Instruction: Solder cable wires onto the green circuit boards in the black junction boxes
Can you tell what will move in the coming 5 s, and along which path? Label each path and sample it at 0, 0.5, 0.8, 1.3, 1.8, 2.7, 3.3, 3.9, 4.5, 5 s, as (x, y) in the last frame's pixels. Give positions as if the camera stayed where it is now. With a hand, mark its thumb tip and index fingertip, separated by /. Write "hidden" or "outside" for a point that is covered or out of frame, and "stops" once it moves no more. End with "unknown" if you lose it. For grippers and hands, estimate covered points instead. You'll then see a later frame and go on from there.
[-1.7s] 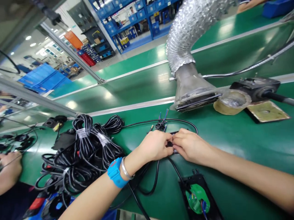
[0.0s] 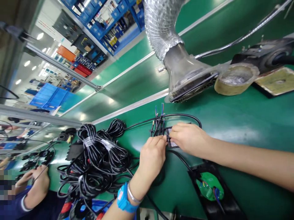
black junction box with green circuit board: (178, 136) (177, 135) (179, 131) stops
black junction box with green circuit board: (211, 188) (211, 188) (211, 188) (212, 191) (214, 176) (200, 157) (200, 157) (199, 157) stops
left hand: (165, 142)/(167, 139) (167, 139)/(168, 141) (167, 138)/(168, 141) (181, 178)/(190, 172) (190, 172)/(191, 172) (188, 158)/(190, 159) (190, 161)/(186, 159) (174, 152)/(183, 151) (176, 153)/(184, 148) (177, 153)/(183, 147)
right hand: (173, 138)/(174, 141) (176, 144)/(172, 134) (180, 142)/(180, 139) (214, 192)/(206, 186) (227, 173)/(220, 164) (197, 162)/(199, 167) (196, 158)/(201, 170) (195, 160)/(190, 155) (197, 157)/(190, 150) (201, 155)/(195, 156)

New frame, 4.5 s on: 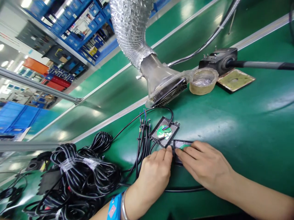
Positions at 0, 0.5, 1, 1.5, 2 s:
left hand: (164, 156)/(171, 149) (166, 156)/(171, 148) (172, 156)/(171, 159) (172, 155)/(172, 154) (173, 157)/(174, 150)
right hand: (183, 156)/(176, 150) (187, 153)/(182, 155) (178, 153)/(182, 161) (189, 169)/(185, 161) (170, 170)/(175, 153)

